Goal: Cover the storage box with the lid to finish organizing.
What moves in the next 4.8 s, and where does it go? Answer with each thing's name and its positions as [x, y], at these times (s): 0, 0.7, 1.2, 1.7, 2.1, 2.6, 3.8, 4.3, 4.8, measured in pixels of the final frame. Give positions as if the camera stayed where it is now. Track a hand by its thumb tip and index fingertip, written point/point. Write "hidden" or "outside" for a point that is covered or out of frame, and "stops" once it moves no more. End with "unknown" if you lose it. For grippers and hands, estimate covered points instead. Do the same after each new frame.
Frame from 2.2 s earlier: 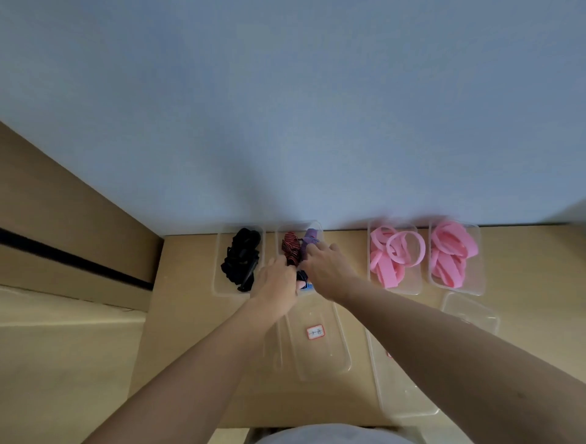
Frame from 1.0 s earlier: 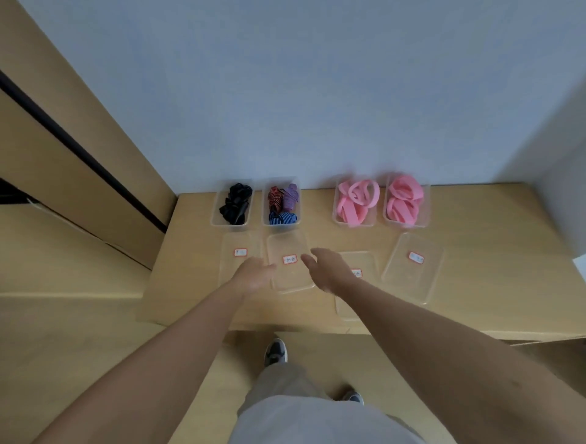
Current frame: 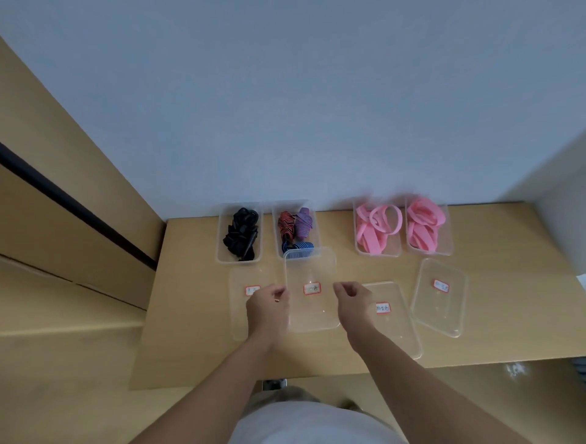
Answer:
clear plastic lid with label: [312, 289] [298, 232] [300, 252] [299, 251] [298, 249] [301, 251] [304, 247] stops
clear box of striped straps: [297, 231] [297, 231] [300, 253] [299, 253] [298, 251] stops
left hand: [283, 292]/[288, 291] [270, 232]/[273, 240] [276, 248]/[272, 236] [278, 247]/[275, 224] [282, 238]/[276, 217] [294, 247]/[273, 223] [303, 233]/[284, 219] [305, 235]/[297, 224] [198, 250]/[210, 274]
right hand: [337, 283]/[335, 288] [316, 230]/[317, 229] [323, 253]/[323, 229] [283, 242]/[286, 223] [299, 225]/[308, 214] [292, 233]/[291, 217] [305, 260]/[308, 232] [302, 261]/[304, 232] [276, 283]/[271, 295]

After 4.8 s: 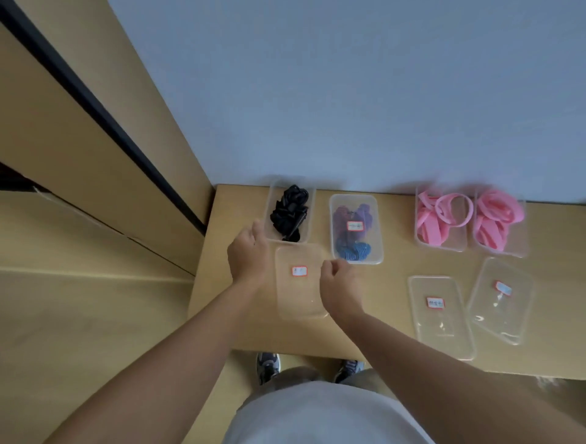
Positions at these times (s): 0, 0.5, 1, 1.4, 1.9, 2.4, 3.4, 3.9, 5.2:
clear plastic lid with label: [300, 280] [294, 284] [271, 282] [282, 229] [288, 213] stops
left hand: [255, 221]/[264, 246] [268, 260]/[271, 269] [240, 278]/[242, 260] [249, 233]/[250, 211] [256, 216]/[262, 207] [268, 211]/[265, 191] [273, 204]/[265, 179] [277, 197]/[269, 177] [294, 196]/[281, 174]
right hand: [329, 263]/[324, 275] [310, 277]/[313, 277] [290, 281]/[296, 276] [307, 231]/[310, 216] [285, 224]/[303, 211] [276, 207]/[290, 185] [277, 207]/[285, 185] [285, 200]/[290, 183] [306, 196]/[321, 176]

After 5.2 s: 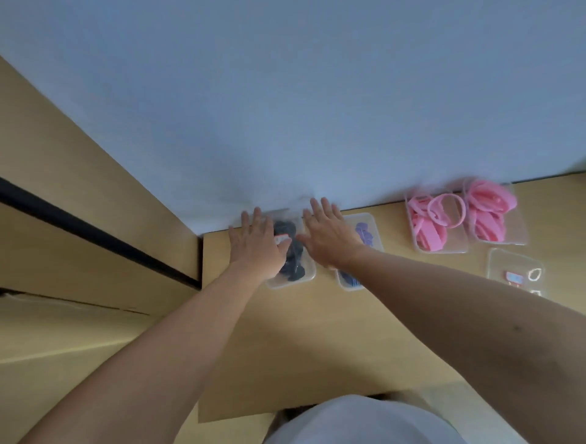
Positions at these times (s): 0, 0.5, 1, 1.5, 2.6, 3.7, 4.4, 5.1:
clear plastic lid with label: [458, 306] [458, 306] [458, 306] [445, 320] [450, 217] [431, 217] [430, 223] [429, 238]
left hand: [286, 234]/[267, 213] [392, 276]/[370, 236] [433, 299]/[409, 272] [462, 336]/[449, 334] [449, 212]/[449, 207] [420, 206]/[421, 212] [416, 215]/[415, 216] [411, 233]/[404, 221]
right hand: [298, 231]/[308, 206] [414, 271]/[427, 247] [480, 286]/[479, 294] [492, 297]/[484, 314] [469, 215]/[472, 217] [441, 220]/[454, 221] [459, 244]/[456, 216] [436, 247]/[450, 223]

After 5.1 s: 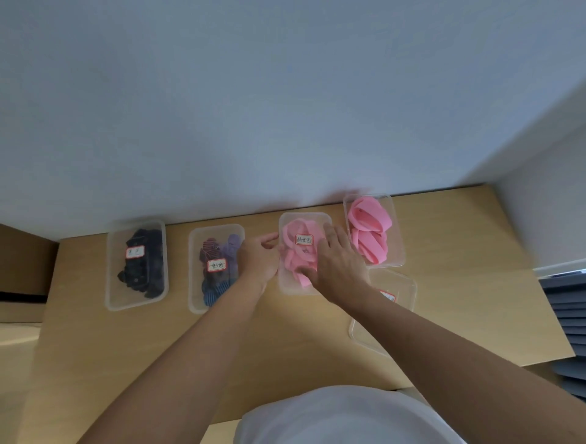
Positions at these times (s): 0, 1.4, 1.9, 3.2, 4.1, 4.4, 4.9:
clear plastic lid with label: [306, 252] [308, 247] [308, 246] [298, 242] stops
clear plastic lid with label: [383, 311] [383, 311] [383, 311] [383, 311] [383, 311] [390, 312] [413, 320]
left hand: [281, 248]/[279, 234] [293, 236]/[280, 213] [296, 233]/[277, 212] [304, 244]/[292, 208] [369, 281]/[366, 292] [381, 293]/[386, 307] [408, 315]/[407, 320]
right hand: [299, 267]/[322, 238] [307, 226]/[308, 211] [300, 229]/[301, 206] [316, 255]/[327, 233] [422, 263]/[431, 242] [436, 274]/[427, 289] [437, 305]/[446, 307]

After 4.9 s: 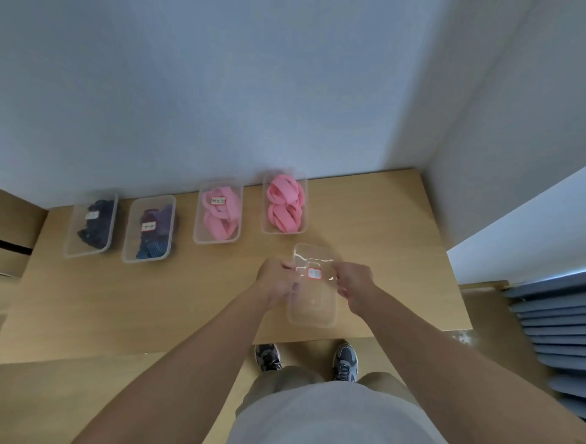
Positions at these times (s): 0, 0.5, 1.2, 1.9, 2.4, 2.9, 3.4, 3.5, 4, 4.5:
clear plastic lid with label: [313, 285] [286, 220] [286, 205] [290, 210] [290, 211] [287, 211] [285, 210] [285, 210] [284, 212] [280, 213]
left hand: [301, 277]/[299, 281] [259, 206]/[262, 209] [257, 189]/[253, 198] [267, 200]/[261, 171] [270, 198]/[265, 174] [274, 196]/[261, 175] [289, 204]/[279, 184] [292, 206]/[279, 184] [282, 204]/[277, 193] [294, 208]/[273, 188]
right hand: [330, 269]/[335, 271] [302, 208]/[309, 200] [276, 180]/[303, 171] [284, 196]/[302, 178] [278, 193]/[292, 180] [283, 196]/[289, 182] [287, 204]/[285, 184] [286, 204]/[285, 185] [288, 217]/[286, 191] [280, 229]/[280, 192]

